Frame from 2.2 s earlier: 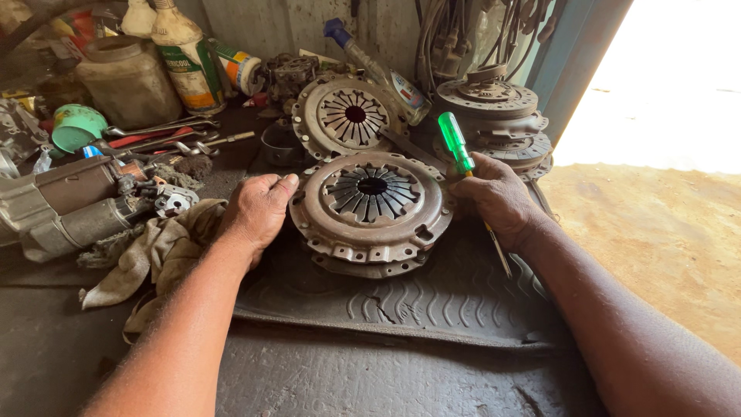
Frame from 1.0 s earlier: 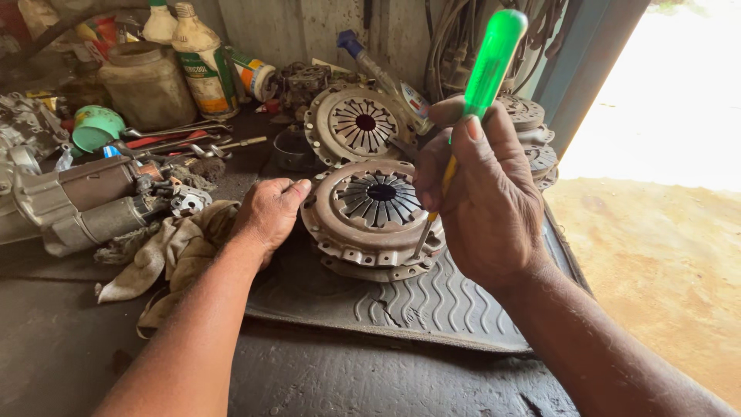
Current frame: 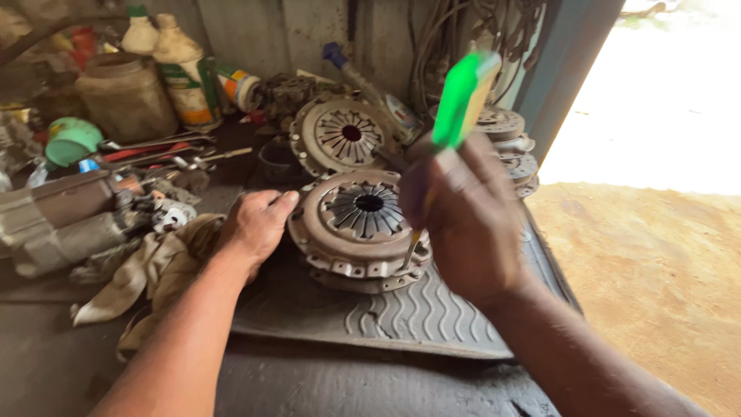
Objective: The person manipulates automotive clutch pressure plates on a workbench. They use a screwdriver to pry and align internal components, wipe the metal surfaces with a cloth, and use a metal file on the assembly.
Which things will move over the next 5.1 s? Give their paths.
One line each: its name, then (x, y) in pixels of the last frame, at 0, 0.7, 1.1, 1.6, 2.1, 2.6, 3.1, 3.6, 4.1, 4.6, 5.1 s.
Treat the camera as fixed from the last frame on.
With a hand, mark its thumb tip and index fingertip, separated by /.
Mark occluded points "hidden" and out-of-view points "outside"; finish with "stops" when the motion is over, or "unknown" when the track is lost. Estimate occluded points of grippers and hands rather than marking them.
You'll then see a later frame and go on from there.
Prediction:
green-handled screwdriver: (440, 162) (496, 123) (472, 136) (499, 74) (460, 113) (442, 127) (439, 85) (425, 98) (411, 105) (419, 64) (371, 81)
left hand: (294, 192)/(281, 217) (293, 191)/(295, 207) (291, 191)/(293, 210) (291, 191)/(293, 211) (296, 190)/(290, 215) (294, 191)/(285, 219) (293, 187)/(287, 214) (297, 193)/(302, 205) (297, 196)/(290, 218) (297, 193)/(286, 219) (298, 187)/(297, 201)
right hand: (445, 154)/(425, 155) (500, 107)/(472, 105) (474, 123)/(452, 122) (509, 44)/(486, 48) (462, 97)/(443, 98) (438, 115)/(424, 118) (439, 61)/(425, 62) (425, 78)/(414, 81) (403, 93)/(399, 97) (416, 44)/(411, 46) (369, 58)/(363, 61)

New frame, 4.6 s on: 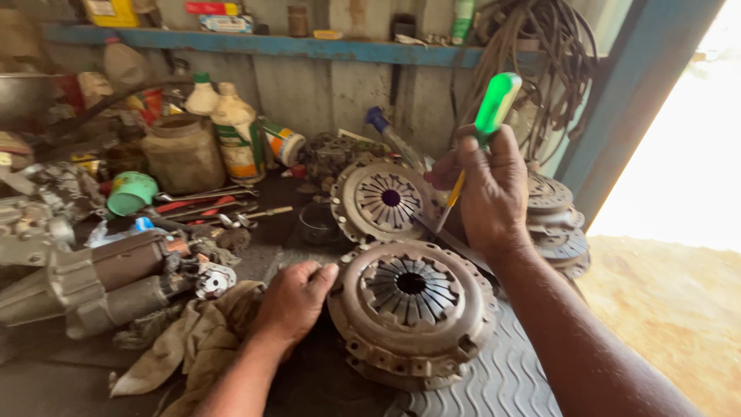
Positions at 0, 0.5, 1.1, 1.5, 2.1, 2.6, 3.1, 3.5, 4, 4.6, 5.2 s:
green-handled screwdriver: (470, 155) (416, 163) (395, 176) (384, 177) (370, 198) (364, 178) (365, 181) (357, 194) (357, 161) (347, 193) (338, 206)
left hand: (333, 268)/(319, 292) (335, 265)/(332, 275) (335, 268)/(328, 285) (337, 267)/(330, 278) (333, 269)/(324, 283) (332, 267)/(324, 279) (332, 268)/(328, 274) (333, 269)/(328, 274) (326, 272)/(330, 281) (324, 266)/(332, 271) (326, 269)/(330, 278)
right hand: (468, 137)/(461, 137) (415, 142)/(408, 144) (388, 163)/(379, 161) (374, 168)/(380, 171) (358, 197)/(368, 195) (352, 162)/(354, 162) (357, 161)/(354, 158) (346, 191)/(348, 192) (354, 142)/(351, 148) (337, 178)/(332, 174) (329, 190)/(326, 198)

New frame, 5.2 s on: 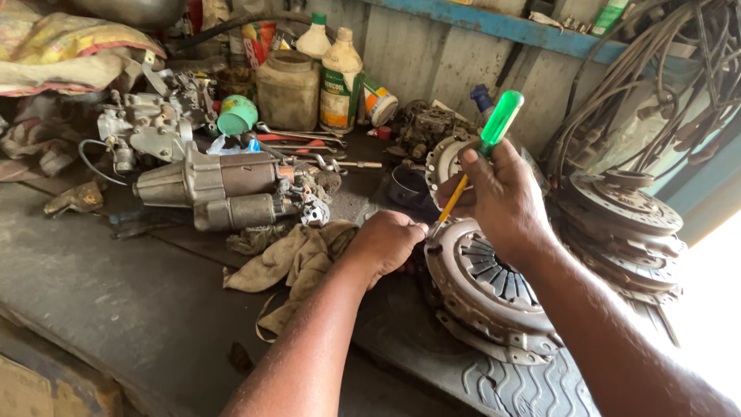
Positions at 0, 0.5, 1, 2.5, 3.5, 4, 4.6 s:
green-handled screwdriver: (472, 168) (463, 167) (449, 174) (485, 243) (607, 349) hidden hidden
left hand: (425, 228)/(421, 238) (424, 228)/(411, 248) (425, 227)/(415, 238) (434, 233)/(418, 252) (429, 226)/(427, 223) (423, 197)/(430, 206) (429, 187)/(446, 207)
right hand: (470, 150)/(461, 157) (458, 150)/(457, 164) (440, 165)/(438, 166) (478, 238)/(467, 233) (589, 294)/(574, 272) (651, 253)/(577, 238) (636, 261)/(567, 244)

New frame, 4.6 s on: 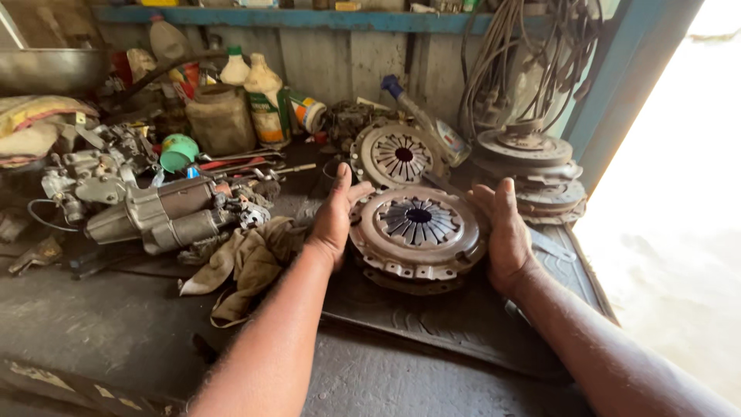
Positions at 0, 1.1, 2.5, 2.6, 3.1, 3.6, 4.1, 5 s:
dirty beige cloth: (241, 264) (241, 264) (241, 264) (241, 264) (241, 264) (241, 264) (241, 264) (425, 86)
left hand: (341, 167)/(373, 183) (349, 171)/(361, 174) (355, 170)/(369, 183) (355, 171)/(369, 183) (352, 172)/(366, 184) (351, 162)/(367, 177) (341, 156)/(290, 117) (436, 86)/(436, 67)
right hand: (510, 183)/(472, 187) (507, 177)/(474, 183) (503, 177)/(474, 184) (504, 177)/(475, 184) (500, 178)/(472, 182) (496, 176)/(469, 182) (475, 183)/(543, 110) (534, 168)/(504, 104)

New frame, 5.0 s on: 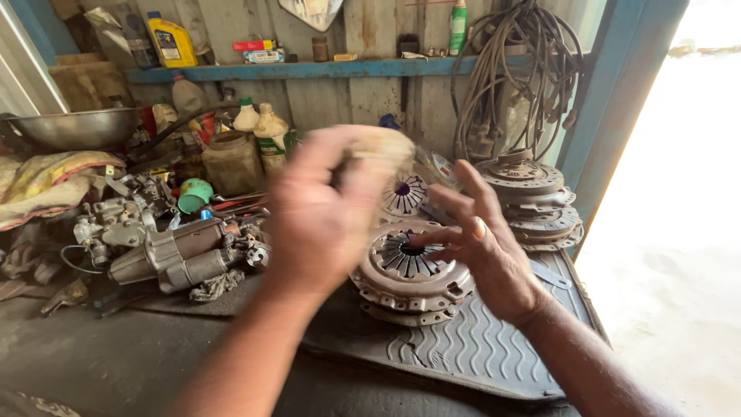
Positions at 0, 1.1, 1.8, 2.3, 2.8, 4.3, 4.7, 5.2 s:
dirty beige cloth: (373, 162) (397, 234) (350, 261) (421, 266) (345, 300) (441, 272) (387, 258) (406, 303)
left hand: (381, 162)/(382, 145) (350, 250)/(356, 241) (345, 250)/(365, 243) (347, 255)/(356, 244) (335, 235)/(351, 247) (360, 253)/(355, 246) (359, 255)/(352, 239) (365, 253)/(355, 242)
right hand: (479, 224)/(460, 162) (408, 237)/(403, 223) (371, 254)/(360, 243) (442, 267)/(441, 278) (360, 287)/(338, 268) (459, 273)/(466, 276) (418, 250)/(418, 252) (435, 335)/(408, 297)

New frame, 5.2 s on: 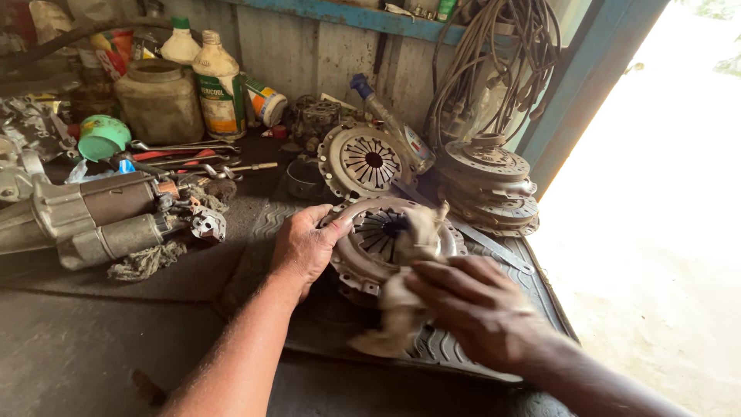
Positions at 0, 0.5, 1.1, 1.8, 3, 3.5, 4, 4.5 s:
dirty beige cloth: (408, 284) (470, 247) (467, 241) (468, 243) (443, 224) (384, 200) (579, 318) (543, 274)
left hand: (347, 221)/(330, 208) (344, 222)/(333, 210) (348, 222)/(327, 210) (349, 222)/(328, 209) (344, 220)/(335, 210) (323, 220)/(329, 210) (325, 217)/(325, 210) (325, 212)/(324, 212)
right hand: (433, 318)/(409, 277) (469, 247)/(464, 259) (467, 241)/(460, 248) (468, 241)/(461, 246) (445, 218)/(443, 215) (377, 199)/(381, 195) (627, 272)/(594, 247) (525, 336)/(519, 297)

